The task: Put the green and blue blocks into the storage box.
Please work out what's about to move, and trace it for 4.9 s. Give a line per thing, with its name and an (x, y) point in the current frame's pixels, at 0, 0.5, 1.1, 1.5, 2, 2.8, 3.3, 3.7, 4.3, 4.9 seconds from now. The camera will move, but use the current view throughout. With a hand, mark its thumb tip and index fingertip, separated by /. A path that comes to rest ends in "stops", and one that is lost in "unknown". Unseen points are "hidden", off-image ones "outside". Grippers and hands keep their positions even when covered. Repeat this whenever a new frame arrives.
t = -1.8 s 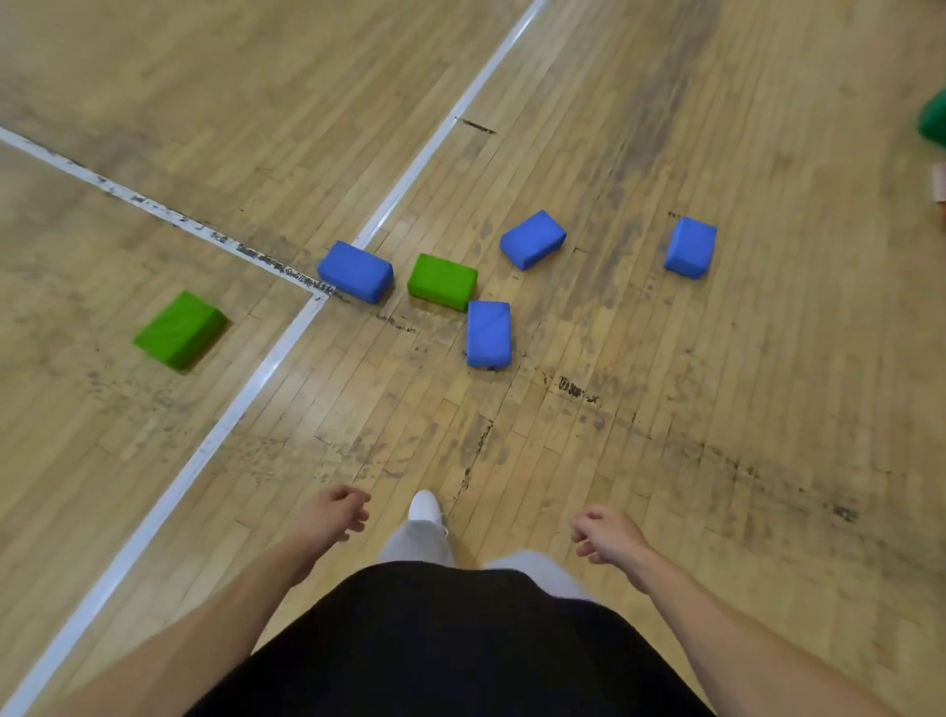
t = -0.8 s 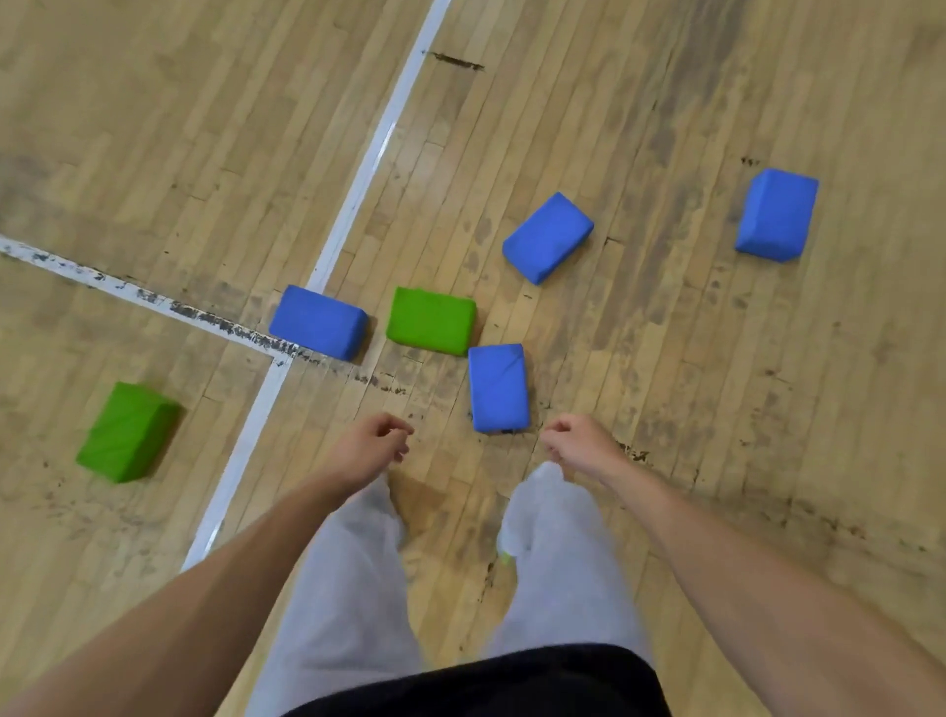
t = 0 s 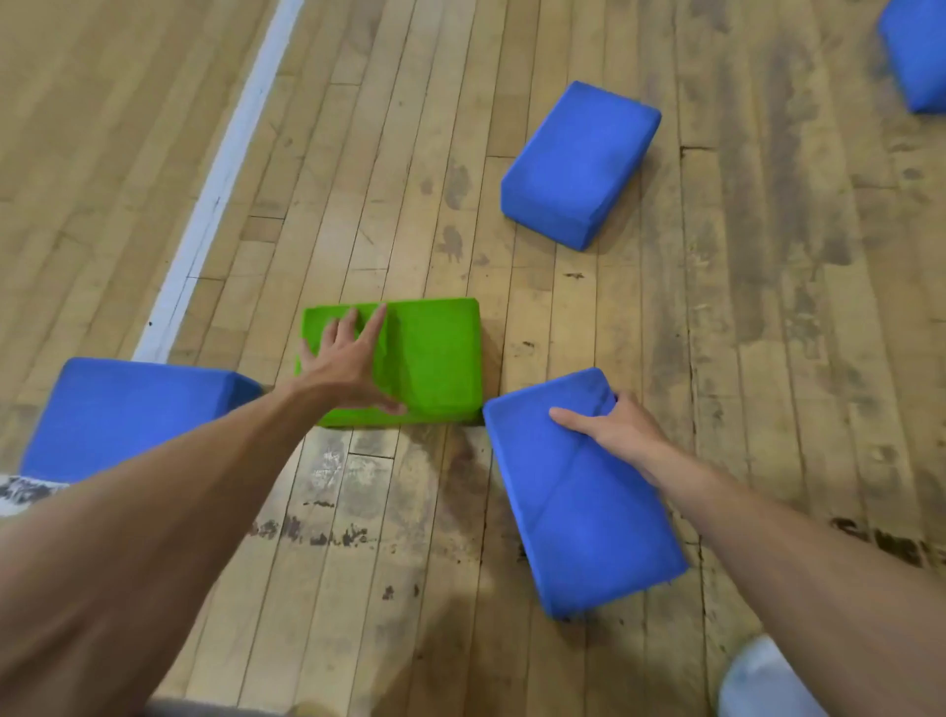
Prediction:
green foam block: (399, 361) (400, 363) (367, 414) (106, 608) hidden hidden hidden hidden hidden hidden
blue foam block: (582, 491) (583, 494) (576, 492) (540, 525) hidden hidden hidden hidden hidden hidden
left hand: (407, 410)/(379, 296) (400, 355)/(414, 277) (388, 425)/(361, 339) (99, 551)/outside unknown
right hand: (546, 412)/(578, 409) (546, 411)/(572, 400) (532, 416)/(577, 402) (478, 548)/(643, 399) unknown

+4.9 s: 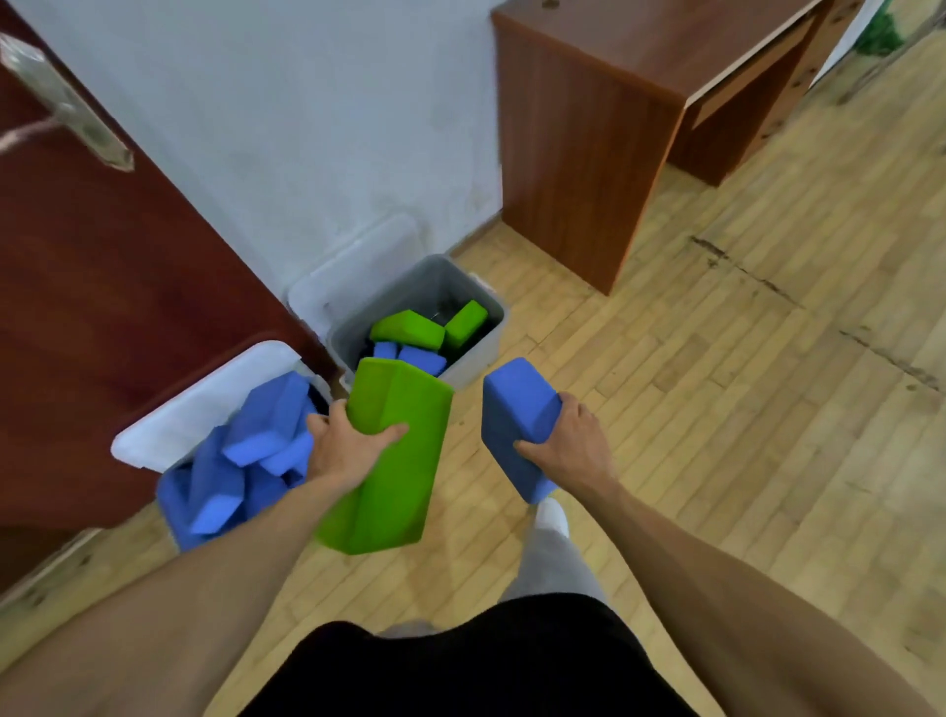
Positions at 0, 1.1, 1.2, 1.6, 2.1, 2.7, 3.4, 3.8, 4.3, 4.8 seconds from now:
green foam block: (387, 455) (374, 333) (380, 333) (384, 352) (388, 348) (388, 348) hidden hidden hidden hidden
blue foam block: (522, 427) (422, 256) (420, 263) (419, 305) (422, 308) (422, 308) hidden hidden hidden hidden
left hand: (406, 420)/(353, 404) (338, 305)/(333, 336) (346, 316)/(350, 344) (363, 362)/(363, 373) (408, 315)/(408, 315) (369, 377)/(373, 378) outside outside unknown
right hand: (519, 440)/(557, 396) (424, 270)/(442, 245) (426, 278)/(438, 253) (426, 320)/(432, 292) (443, 314)/(440, 317) (410, 314)/(414, 319) outside outside outside unknown

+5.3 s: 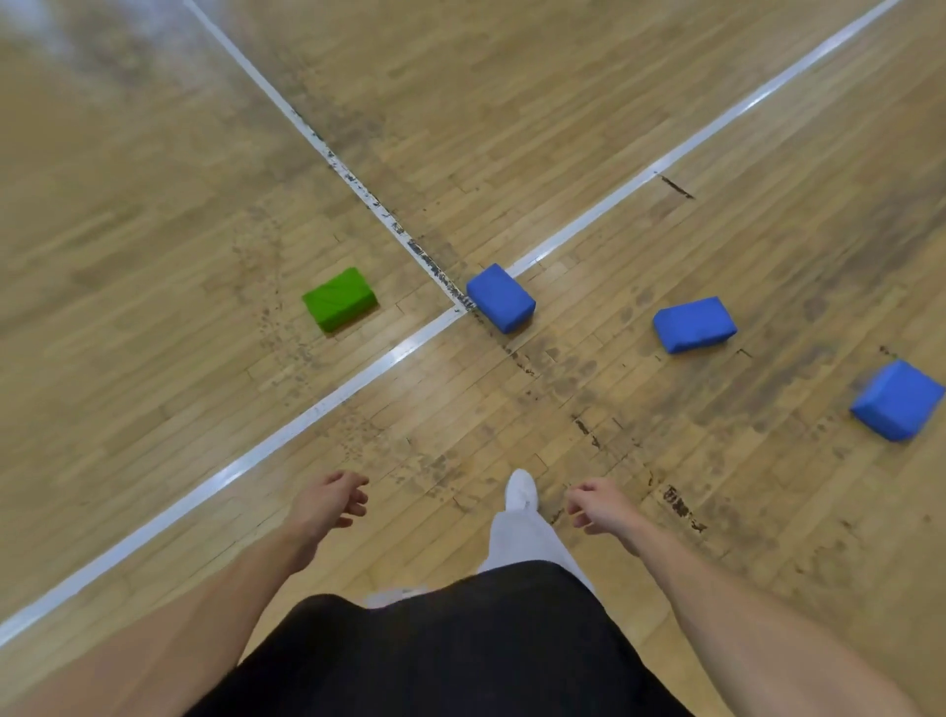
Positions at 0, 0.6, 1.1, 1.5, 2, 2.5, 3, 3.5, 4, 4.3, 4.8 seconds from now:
green foam block: (340, 299) (340, 299) (340, 299) (340, 299) (366, 301) (415, 299) (442, 273) (442, 272) (403, 284) (337, 247) (110, 247)
blue foam block: (501, 297) (501, 297) (501, 297) (501, 297) (501, 297) (501, 297) (503, 301) (493, 301) (467, 303) (416, 258) (239, 183)
left hand: (356, 476)/(367, 484) (281, 295)/(292, 302) (302, 252)/(312, 257) (349, 302)/(350, 303) (351, 297)/(325, 290) (413, 299)/(403, 294) (445, 282)/(434, 259) (444, 279)/(433, 260) (409, 280)/(386, 276) (340, 235)/(310, 237) (109, 218)/(55, 253)
right hand: (571, 500)/(566, 508) (431, 302)/(432, 309) (360, 241)/(359, 246) (384, 298)/(384, 300) (373, 289)/(392, 290) (435, 289)/(443, 283) (504, 298)/(530, 313) (488, 301)/(501, 312) (462, 301)/(488, 292) (409, 255)/(435, 231) (234, 164)/(236, 134)

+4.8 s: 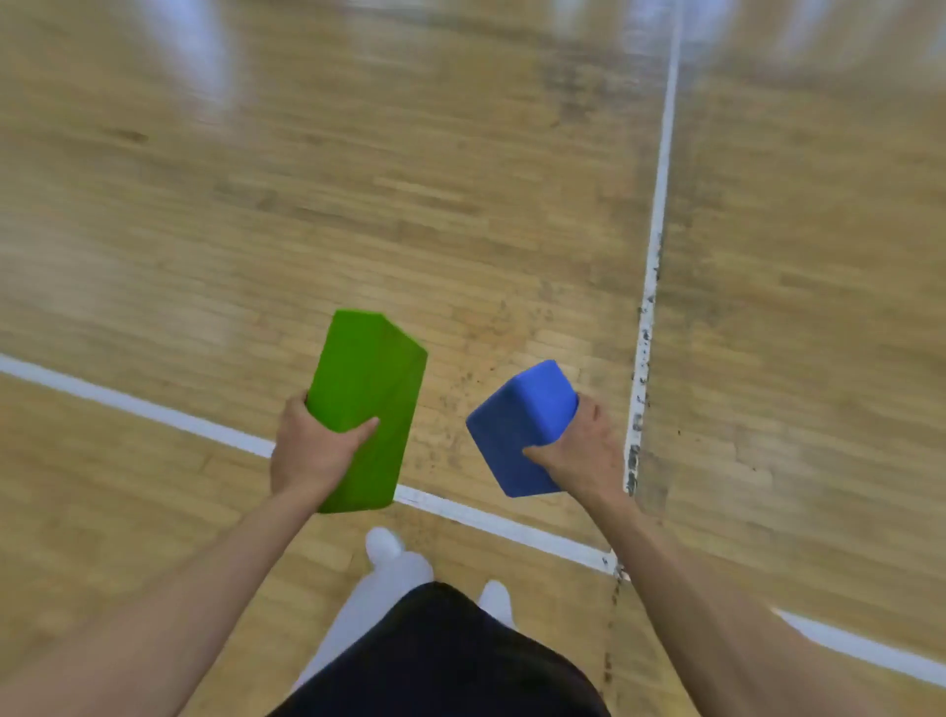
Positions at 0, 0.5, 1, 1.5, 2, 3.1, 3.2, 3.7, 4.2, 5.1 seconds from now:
green foam block: (364, 409) outside hidden hidden hidden hidden hidden hidden hidden outside
blue foam block: (523, 427) (58, 631) outside hidden hidden hidden hidden hidden hidden outside
left hand: (377, 417)/(317, 397) outside unknown
right hand: (531, 447)/(567, 404) (33, 685)/(23, 582) outside unknown

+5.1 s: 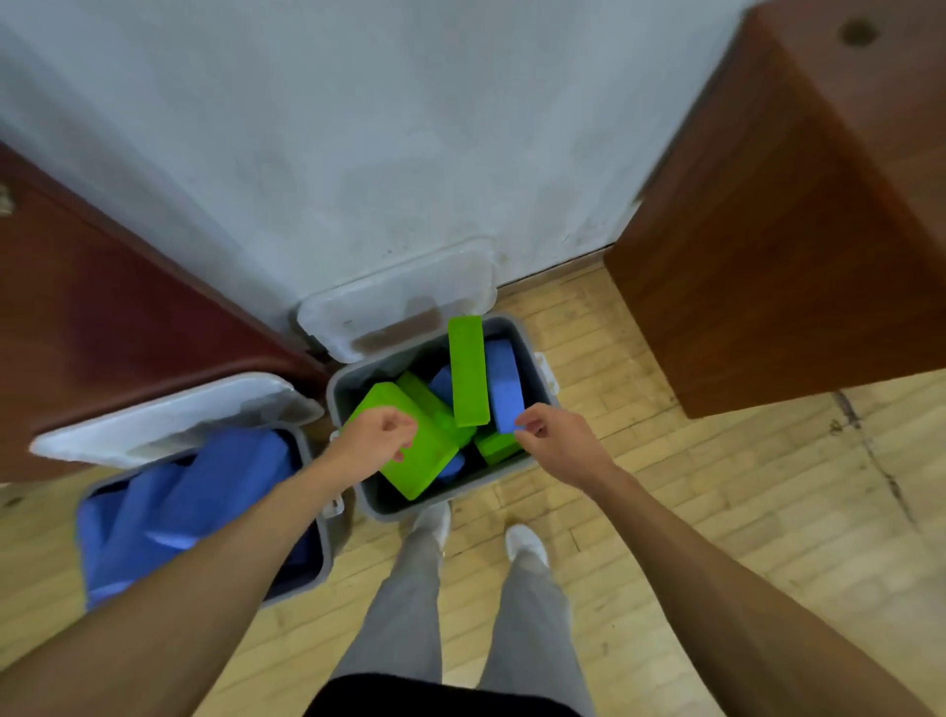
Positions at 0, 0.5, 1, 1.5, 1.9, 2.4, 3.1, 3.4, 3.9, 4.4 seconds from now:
left hand: (413, 424)/(415, 429) outside outside outside outside outside unknown
right hand: (516, 432)/(516, 424) (429, 613)/(425, 594) outside outside outside outside outside unknown

